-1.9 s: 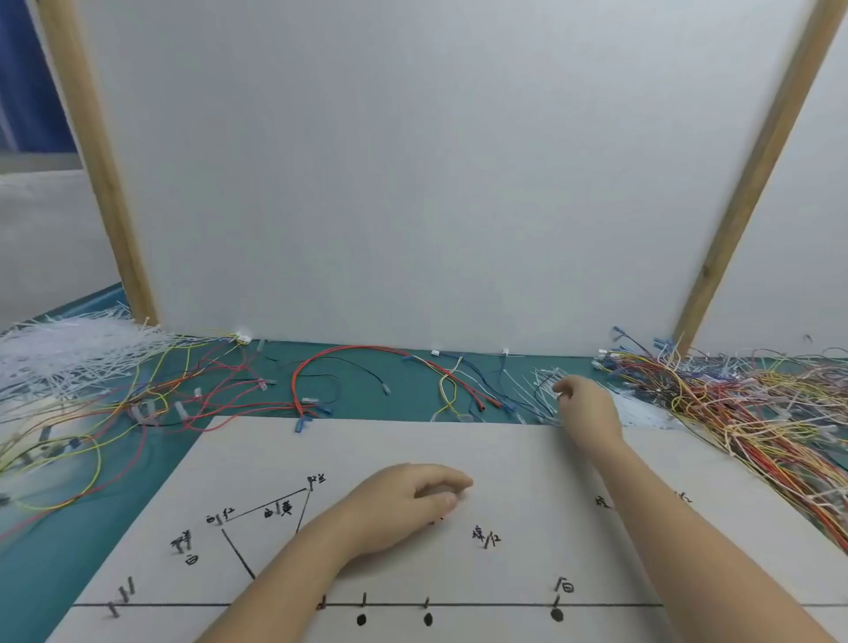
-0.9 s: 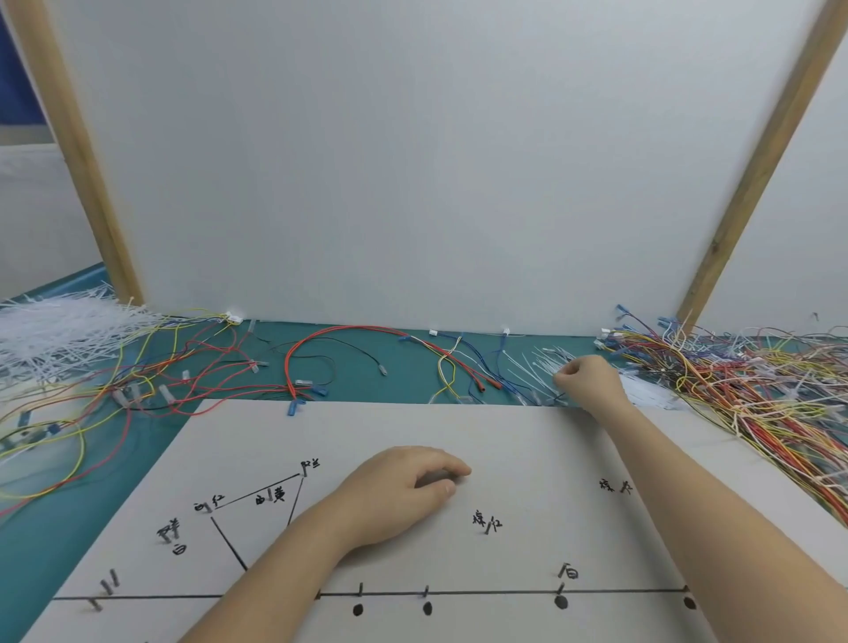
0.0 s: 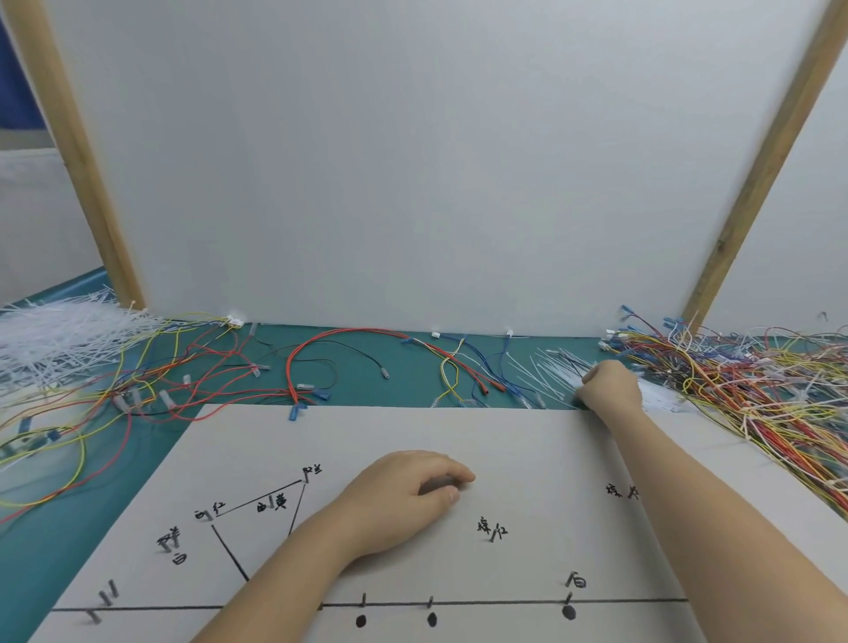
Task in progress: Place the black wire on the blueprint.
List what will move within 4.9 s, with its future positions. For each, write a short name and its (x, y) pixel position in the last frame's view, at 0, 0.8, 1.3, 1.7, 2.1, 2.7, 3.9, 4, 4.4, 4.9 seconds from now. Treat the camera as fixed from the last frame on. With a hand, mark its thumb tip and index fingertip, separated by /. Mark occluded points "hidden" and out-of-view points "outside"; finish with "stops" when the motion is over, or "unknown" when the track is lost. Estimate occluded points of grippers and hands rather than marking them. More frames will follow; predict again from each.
black wire: (579, 371) (439, 421) (464, 468) (447, 480) (402, 489) (316, 583) outside stops
purple wire pair with white connector: (511, 362) (511, 362) (511, 362) (511, 362) (511, 362) (511, 362) (511, 362) (511, 362) (511, 362) (506, 345)
left hand: (453, 482)/(478, 472) (436, 444)/(435, 472) (459, 511)/(453, 530) (452, 488)/(455, 488) (417, 471)/(414, 480) (331, 589)/(315, 591) (372, 533)/(395, 470) stops
right hand: (582, 398)/(583, 394) (429, 433)/(430, 425) (483, 406)/(479, 395) (463, 417)/(464, 408) (445, 425)/(447, 407) (337, 482)/(340, 465) (514, 374)/(520, 382) (505, 388)/(510, 389) (531, 366)/(529, 376) (499, 361)/(495, 374)

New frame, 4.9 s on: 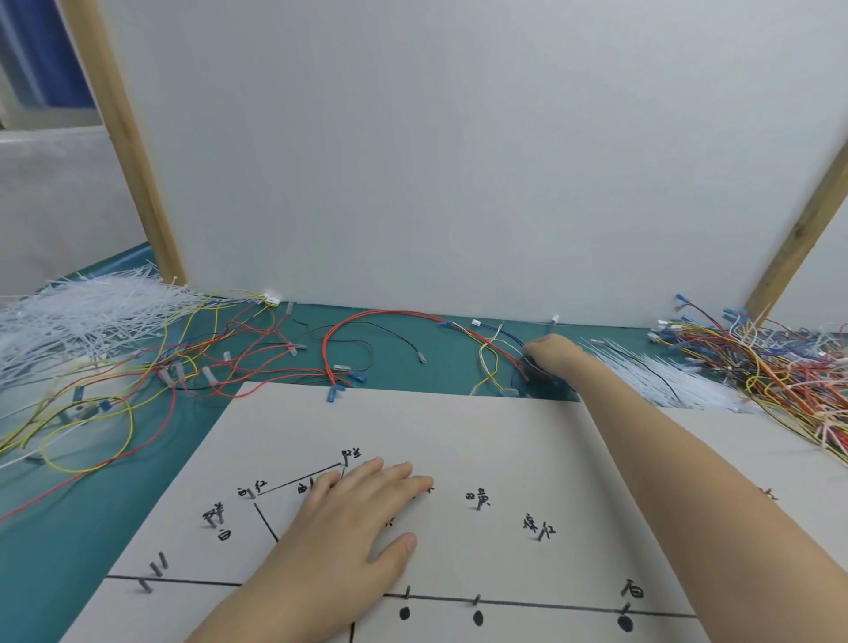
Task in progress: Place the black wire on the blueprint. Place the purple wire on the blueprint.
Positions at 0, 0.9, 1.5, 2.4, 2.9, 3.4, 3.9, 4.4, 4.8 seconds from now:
purple wire pair with white connector: (547, 333) (559, 280) (413, 469) (390, 483) (373, 481) (317, 505) (314, 526) (339, 503) (337, 531)
left hand: (416, 519)/(443, 461) (415, 519)/(441, 464) (431, 497)/(422, 433) (379, 499)/(396, 501) (383, 471)/(411, 479) (333, 468)/(359, 479) (324, 492)/(329, 514) (335, 526)/(325, 550) (311, 578)/(309, 569)
right hand: (540, 350)/(535, 363) (562, 248)/(557, 252) (434, 395)/(435, 387) (484, 397)/(475, 374) (465, 419)/(460, 398) (410, 448)/(413, 435) (361, 433)/(351, 430) (356, 442)/(334, 448) (366, 471)/(345, 472)

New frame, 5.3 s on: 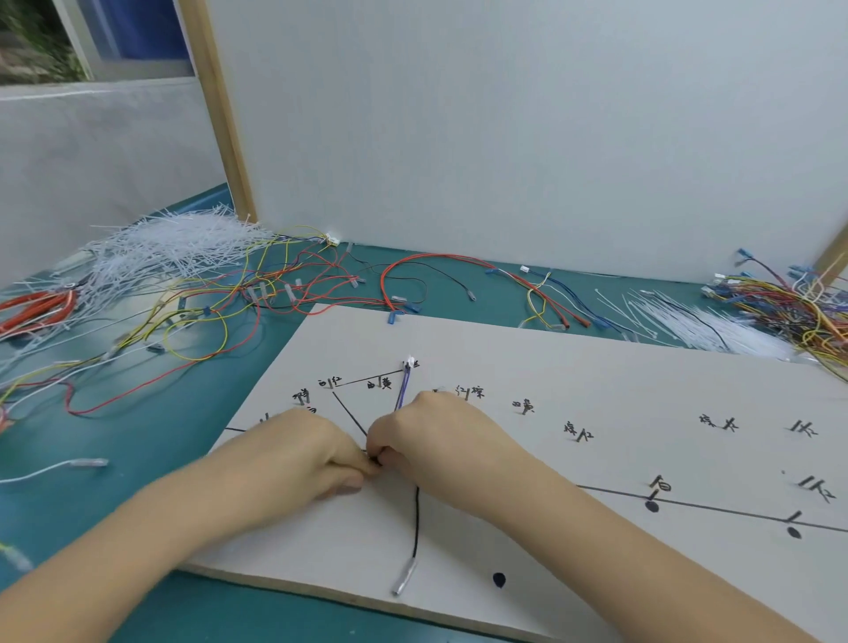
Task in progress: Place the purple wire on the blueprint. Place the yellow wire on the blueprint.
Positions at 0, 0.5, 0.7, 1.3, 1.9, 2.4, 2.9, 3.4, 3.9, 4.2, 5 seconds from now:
purple wire pair with white connector: (401, 395) (354, 438) (356, 439) (380, 450) stops
yellow and white wire pair: (535, 301) (535, 301) (535, 301) (535, 301) (533, 287) (540, 286) (465, 345) (486, 351) (468, 343) (462, 343) (434, 384)
left hand: (364, 474)/(382, 478) (308, 392)/(312, 385) (294, 393)/(305, 387) (395, 365)/(402, 344) (410, 401)/(423, 357) (410, 403)/(423, 359) (448, 382)/(447, 406) (443, 388)/(456, 381) (404, 359)/(424, 374) (403, 364)/(427, 365) (422, 402)/(429, 410)
right hand: (397, 437)/(372, 444) (408, 433)/(382, 439) (416, 438)/(388, 446) (402, 438)/(379, 440) (537, 312)/(520, 317) (546, 285)/(543, 279) (466, 344)/(463, 335) (538, 316)/(535, 298) (539, 322)/(543, 297) (546, 312)/(545, 294) (474, 308)/(479, 296)

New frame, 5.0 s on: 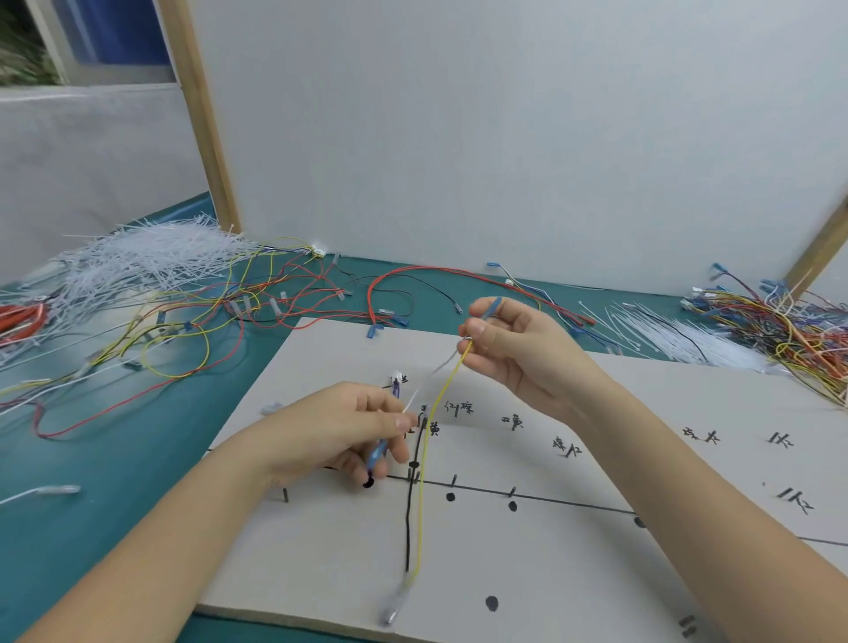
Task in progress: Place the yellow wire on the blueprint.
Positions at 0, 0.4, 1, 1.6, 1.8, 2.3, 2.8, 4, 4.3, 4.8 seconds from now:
yellow and white wire pair: (427, 404) (378, 405) (355, 450) (380, 461) (354, 477) (356, 499) (325, 493) (363, 513) stops
left hand: (413, 420)/(419, 428) (385, 353)/(417, 368) (390, 412)/(368, 405) (388, 463)/(373, 415) (369, 482)/(363, 444) (356, 500)/(353, 477) (317, 481)/(326, 478) (293, 416)/(300, 409) (285, 408)/(296, 401) (280, 409)/(289, 403)
right hand: (465, 324)/(469, 312) (388, 310)/(403, 317) (358, 370)/(373, 351) (357, 385)/(356, 345) (368, 381)/(358, 366) (380, 447)/(359, 457) (376, 453)/(361, 465) (397, 470)/(386, 478) stops

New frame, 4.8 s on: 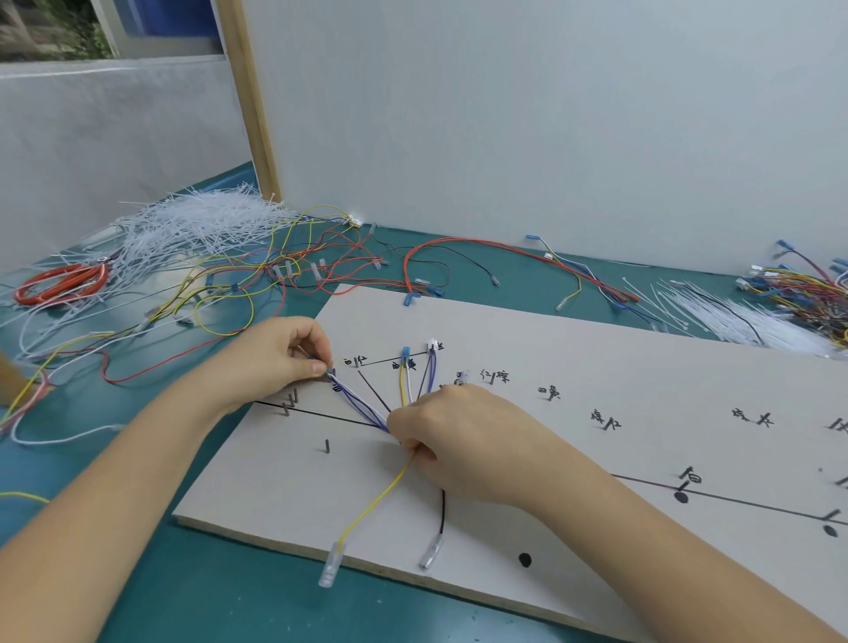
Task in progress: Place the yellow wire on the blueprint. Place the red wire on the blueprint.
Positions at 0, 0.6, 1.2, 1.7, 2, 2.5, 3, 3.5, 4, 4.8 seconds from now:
yellow and white wire pair: (405, 468) (427, 445) (471, 448) (456, 436) (455, 434) (457, 429) (457, 420) stops
long red wire with blue terminal: (470, 240) (470, 240) (470, 240) (470, 240) (470, 240) (470, 240) (470, 240) (470, 240) (458, 237) (432, 239)
left hand: (319, 369)/(328, 363) (414, 423)/(424, 418) (452, 440)/(454, 440) (454, 441)/(479, 399) (451, 440)/(475, 404) (466, 442)/(477, 409) (472, 420)/(468, 423) (474, 428)/(472, 416) (474, 420)/(474, 417) (473, 413)/(482, 412)
right hand: (431, 431)/(423, 440) (466, 453)/(461, 464) (525, 446)/(523, 454) (464, 378)/(466, 365) (458, 366)/(454, 360) (471, 357)/(453, 359) (623, 280)/(607, 271) (627, 288)/(613, 291) (428, 275)/(441, 293) (497, 252)/(492, 258)

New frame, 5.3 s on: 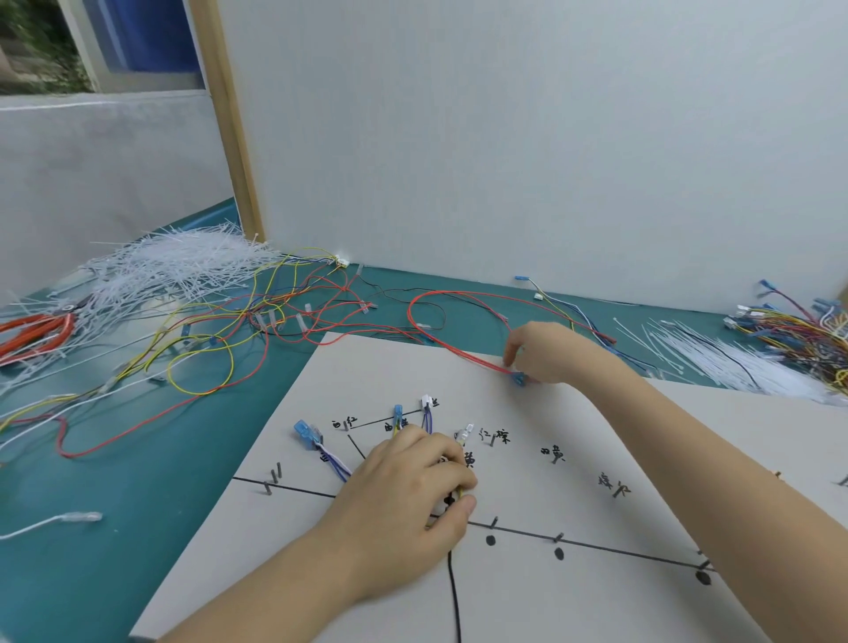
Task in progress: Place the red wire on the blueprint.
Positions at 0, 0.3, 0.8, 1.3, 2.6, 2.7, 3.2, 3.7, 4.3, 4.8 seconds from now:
long red wire with blue terminal: (431, 293) (431, 294) (428, 303) (429, 307) (534, 340) (534, 342) (508, 311) (532, 279) (546, 291) (580, 345)
left hand: (476, 492)/(483, 481) (475, 493)/(482, 479) (475, 495)/(482, 480) (487, 448)/(495, 432) (353, 310)/(344, 306) (377, 339)/(365, 329) (340, 280)/(347, 276) (394, 297)/(409, 301) (271, 281)/(281, 280) (489, 360)/(512, 365)
right hand: (525, 362)/(511, 369) (521, 377)/(515, 384) (517, 362)/(510, 363) (533, 321)/(507, 321) (638, 334)/(627, 333) (642, 337)/(632, 335) (605, 319)/(618, 347) (533, 322)/(526, 296) (668, 310)/(669, 312) (534, 354)/(551, 345)

